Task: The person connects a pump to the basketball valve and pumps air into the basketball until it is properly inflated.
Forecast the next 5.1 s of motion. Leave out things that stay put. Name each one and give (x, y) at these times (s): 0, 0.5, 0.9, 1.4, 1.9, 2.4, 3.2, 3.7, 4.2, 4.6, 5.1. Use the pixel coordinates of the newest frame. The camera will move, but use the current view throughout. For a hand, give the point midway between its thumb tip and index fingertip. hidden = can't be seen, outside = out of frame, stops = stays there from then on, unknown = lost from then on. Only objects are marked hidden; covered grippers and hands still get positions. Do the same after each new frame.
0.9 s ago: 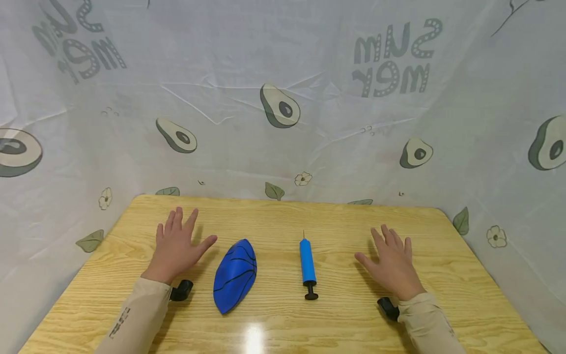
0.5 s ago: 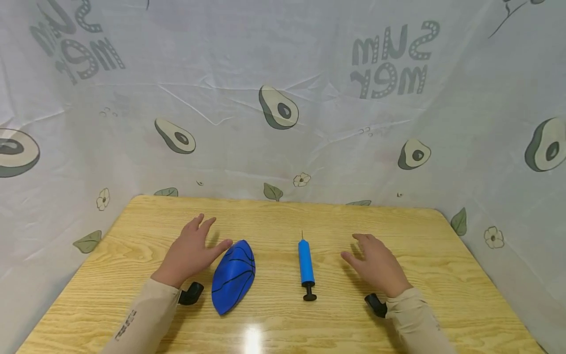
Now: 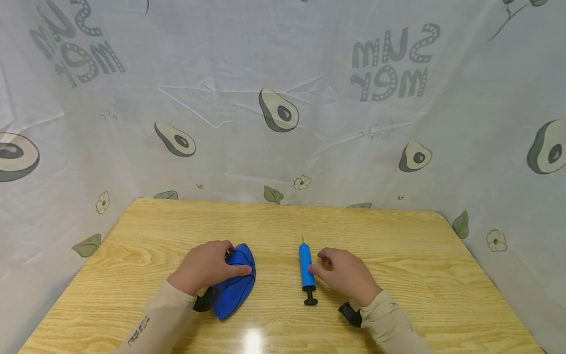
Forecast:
deflated blue basketball: (235, 281) (236, 280) (240, 274) (242, 269) (252, 262) (247, 252) (247, 251) (251, 243) (252, 241) (251, 239) (250, 249)
blue hand pump: (307, 270) (307, 269) (310, 268) (316, 264) (321, 261) stops
left hand: (247, 262) (251, 261) (256, 259) (256, 258) (262, 256) (264, 259) (258, 252) (261, 244) (263, 241) (260, 245) (262, 251)
right hand: (318, 263) (313, 271) (318, 270) (324, 270) (333, 268) stops

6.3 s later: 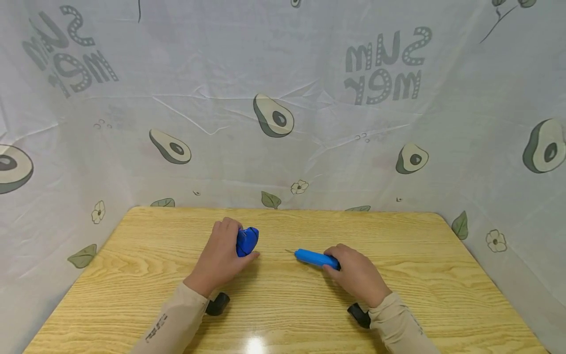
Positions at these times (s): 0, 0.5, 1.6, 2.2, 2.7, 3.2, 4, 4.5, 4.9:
deflated blue basketball: (245, 242) (238, 256) (242, 244) (242, 244) (245, 245) (245, 246) (247, 250) (248, 251) (249, 256)
blue hand pump: (319, 260) (320, 258) (309, 247) (304, 250) (302, 253) (301, 254) (303, 255) (304, 249) (306, 246)
left hand: (256, 243) (257, 260) (258, 244) (262, 243) (264, 246) stops
right hand: (328, 263) (330, 261) (321, 249) (317, 253) (314, 256) (314, 259) (316, 259) (321, 248) (322, 246)

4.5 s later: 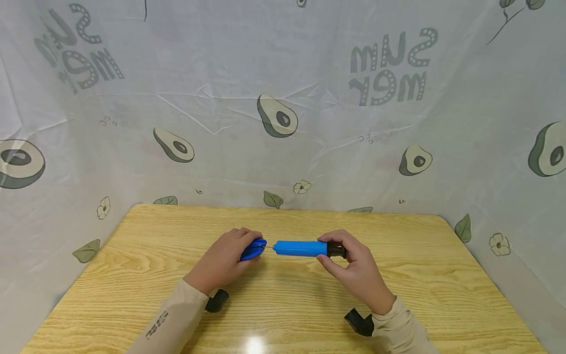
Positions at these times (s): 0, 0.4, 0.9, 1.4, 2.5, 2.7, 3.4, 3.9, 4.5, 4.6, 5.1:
deflated blue basketball: (250, 250) (251, 255) (252, 255) (250, 245) (241, 253) (240, 253) (247, 252) (251, 254) (246, 259) stops

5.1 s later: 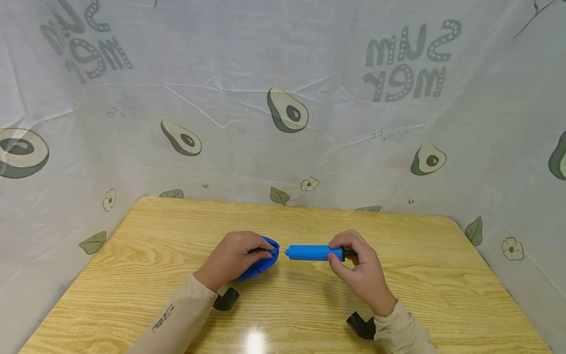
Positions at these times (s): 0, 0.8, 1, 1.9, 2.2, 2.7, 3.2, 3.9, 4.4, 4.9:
deflated blue basketball: (256, 259) (259, 257) (261, 261) (256, 257) (259, 255) (255, 254) (262, 256) (264, 252) (261, 227) (261, 226)
blue hand pump: (319, 253) (314, 254) (315, 253) (313, 259) (314, 260) (315, 261) (315, 262) (310, 272) (306, 261) (304, 261)
left hand: (278, 252) (278, 253) (281, 255) (278, 258) (283, 258) (288, 261) (276, 252) (277, 246) (276, 228) (300, 259)
right hand: (334, 252) (328, 253) (329, 252) (325, 262) (325, 261) (323, 262) (323, 264) (319, 276) (319, 268) (317, 271)

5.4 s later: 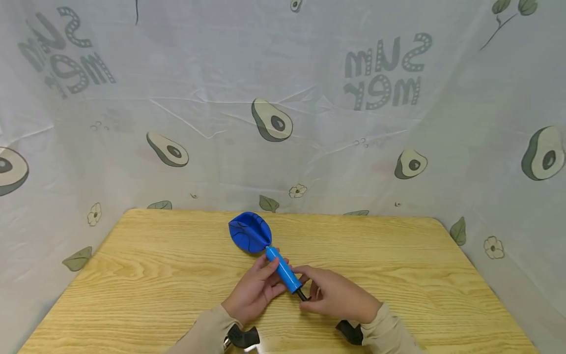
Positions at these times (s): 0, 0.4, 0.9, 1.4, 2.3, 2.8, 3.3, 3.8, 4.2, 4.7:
deflated blue basketball: (249, 232) (247, 226) (248, 228) (239, 228) (228, 231) (236, 233) (223, 225) (220, 224) (237, 230) (239, 232)
blue hand pump: (286, 272) (278, 265) (278, 269) (273, 264) (270, 261) (277, 266) (261, 253) (258, 251) (275, 262) (280, 266)
left hand: (282, 253) (278, 250) (281, 254) (273, 251) (274, 252) (279, 253) (262, 244) (261, 243) (279, 254) (282, 256)
right hand: (299, 286) (299, 294) (300, 302) (309, 291) (306, 293) (305, 294) (316, 290) (316, 294) (310, 300) (308, 290)

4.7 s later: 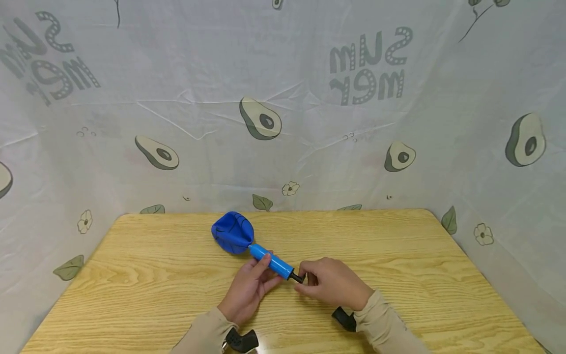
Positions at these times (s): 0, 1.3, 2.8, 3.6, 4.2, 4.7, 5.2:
deflated blue basketball: (233, 232) (227, 230) (225, 230) (232, 233) (222, 227) (216, 226) (216, 228)
blue hand pump: (274, 264) (268, 260) (269, 260) (273, 264) (262, 257) stops
left hand: (277, 254) (267, 250) (269, 249) (272, 250) (260, 244) (254, 242) (260, 246)
right hand: (303, 286) (304, 286) (304, 290) (301, 289) (307, 292) (315, 294) (309, 294)

